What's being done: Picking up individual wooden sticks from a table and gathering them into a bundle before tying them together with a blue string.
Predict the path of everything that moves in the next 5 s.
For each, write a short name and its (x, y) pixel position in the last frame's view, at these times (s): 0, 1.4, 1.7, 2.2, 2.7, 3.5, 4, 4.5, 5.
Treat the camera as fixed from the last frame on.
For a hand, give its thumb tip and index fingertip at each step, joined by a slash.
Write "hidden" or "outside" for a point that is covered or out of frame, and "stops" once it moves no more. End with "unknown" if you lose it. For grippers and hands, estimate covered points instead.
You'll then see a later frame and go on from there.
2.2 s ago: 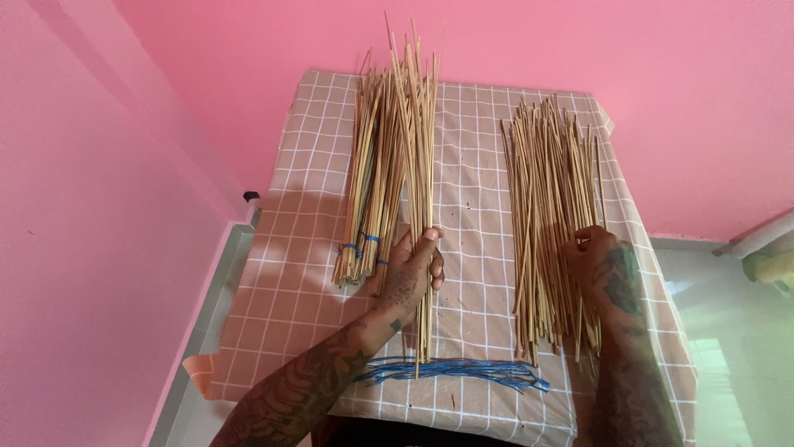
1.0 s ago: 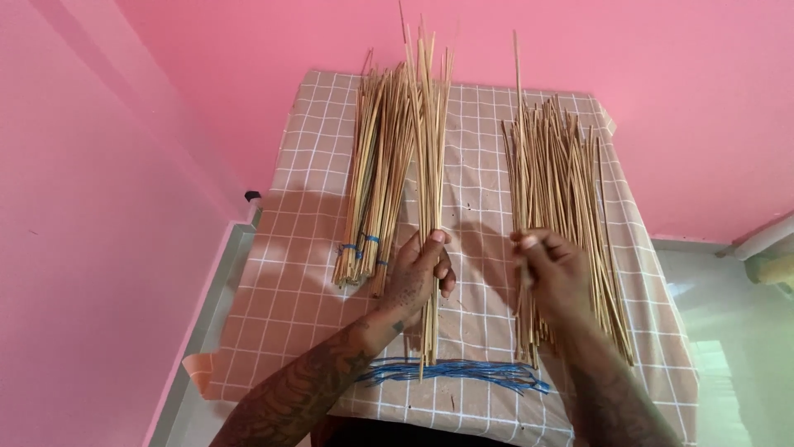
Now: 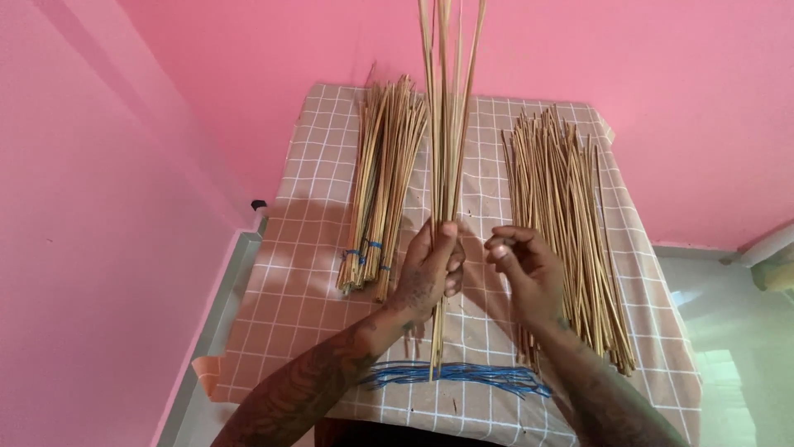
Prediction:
bundle of wooden sticks: (444, 186) (511, 162) (515, 158) (497, 165) (508, 166) (498, 164) (247, 150) (243, 228) (313, 255)
left hand: (450, 224)/(467, 234) (490, 269)/(490, 268) (496, 272)/(491, 265) (482, 284)/(479, 282) (483, 283)/(474, 280) (482, 281)/(481, 262) (422, 210)/(448, 223) (441, 242)/(467, 239) (471, 342)/(470, 305)
right hand: (498, 249)/(498, 233) (443, 222)/(464, 225) (454, 196)/(472, 220) (435, 238)/(453, 251) (441, 229)/(457, 255) (438, 242)/(445, 252) (449, 288)/(464, 243) (438, 277)/(458, 270) (456, 288)/(465, 282)

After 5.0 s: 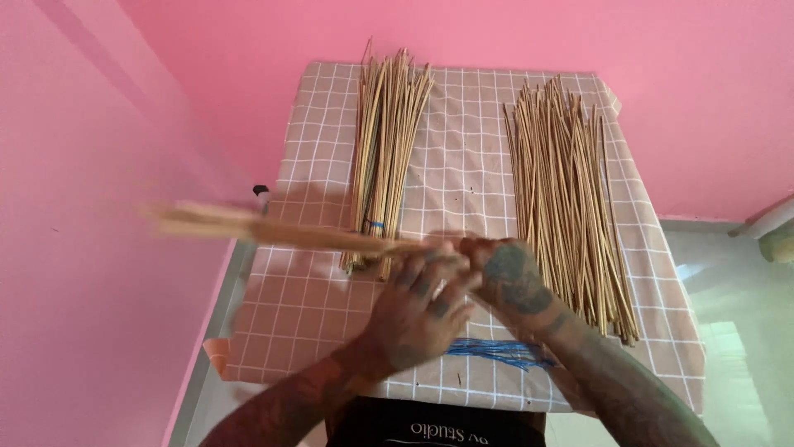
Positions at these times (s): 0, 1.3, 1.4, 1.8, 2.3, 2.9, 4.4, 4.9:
bundle of wooden sticks: (310, 236) (313, 291) (313, 291) (312, 292) (309, 292) (309, 293) (310, 299) (325, 300)
blue string: hidden hidden hidden hidden (436, 334) (443, 334) (548, 277) (455, 299)
left hand: (471, 316)/(469, 280) (435, 285)/(430, 256) (435, 285)/(430, 258) (434, 285)/(431, 255) (431, 284)/(428, 253) (427, 282)/(427, 254) (428, 287)/(426, 259) (447, 304)/(429, 232)
right hand: (456, 265)/(465, 259) (431, 359)/(433, 345) (434, 353)/(435, 336) (436, 345)/(441, 339) (446, 344)/(442, 328) (441, 345)/(441, 328) (533, 286)/(521, 281) (452, 311)/(462, 351)

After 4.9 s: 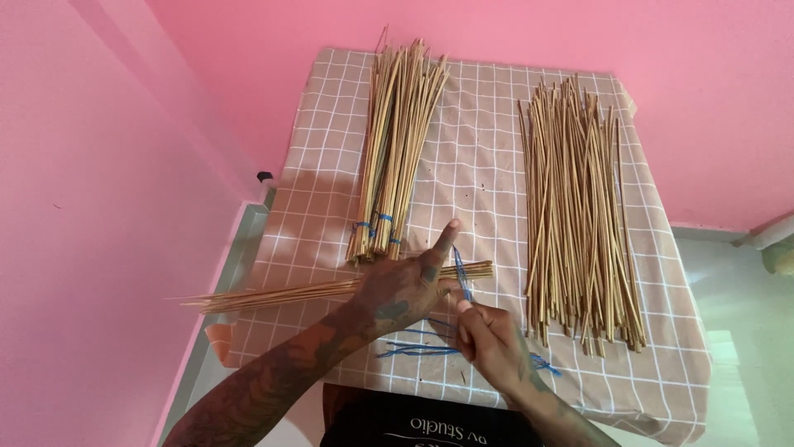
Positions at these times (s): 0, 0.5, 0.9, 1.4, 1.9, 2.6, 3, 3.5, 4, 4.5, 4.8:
bundle of wooden sticks: (335, 288) (337, 286) (333, 280) (342, 278) (342, 273) (337, 321) (326, 320) (330, 302) (324, 328) (329, 330) (359, 345)
blue string: (466, 293) (462, 293) (463, 301) (457, 299) (467, 293) (468, 311) (462, 307) (457, 288) (467, 317) (463, 318) (466, 313)
left hand: (458, 297)/(444, 223) (452, 290)/(455, 252) (452, 283)/(450, 272) (458, 276)/(448, 286) (446, 253)/(425, 282) (458, 320)/(456, 344) (455, 335)/(453, 331) (451, 274)/(423, 300) (457, 322)/(447, 341) (458, 316)/(433, 333) (457, 290)/(450, 312)
right hand: (463, 304)/(471, 345) (456, 296)/(454, 327) (467, 316)/(459, 299) (458, 312)/(448, 307) (485, 326)/(467, 333) (461, 275)/(453, 289) (458, 261)/(462, 261) (473, 347)/(474, 349) (461, 319)/(461, 310) (455, 298)/(460, 293) (446, 301)/(448, 292)

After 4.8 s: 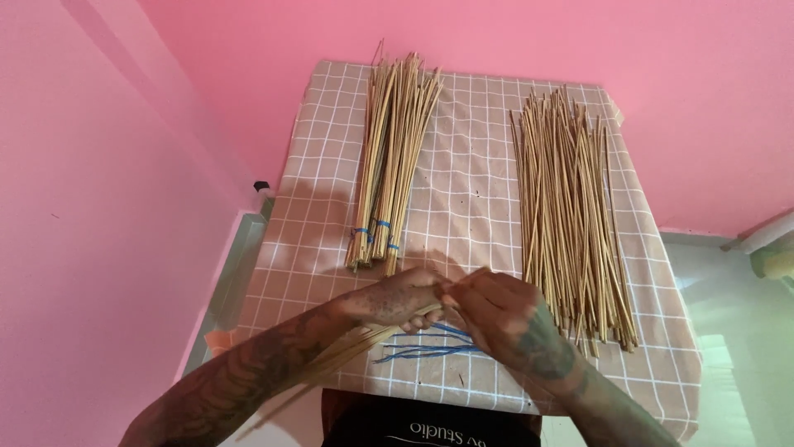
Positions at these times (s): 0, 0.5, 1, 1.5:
bundle of wooden sticks: (360, 345) (394, 376) (411, 379) (402, 383)
left hand: (455, 291)/(448, 312) (452, 288)/(480, 268) (461, 302)/(465, 268) (456, 287)/(473, 289)
right hand: (444, 300)/(446, 291) (490, 313)/(483, 322) (480, 303)/(487, 324) (478, 302)/(477, 308)

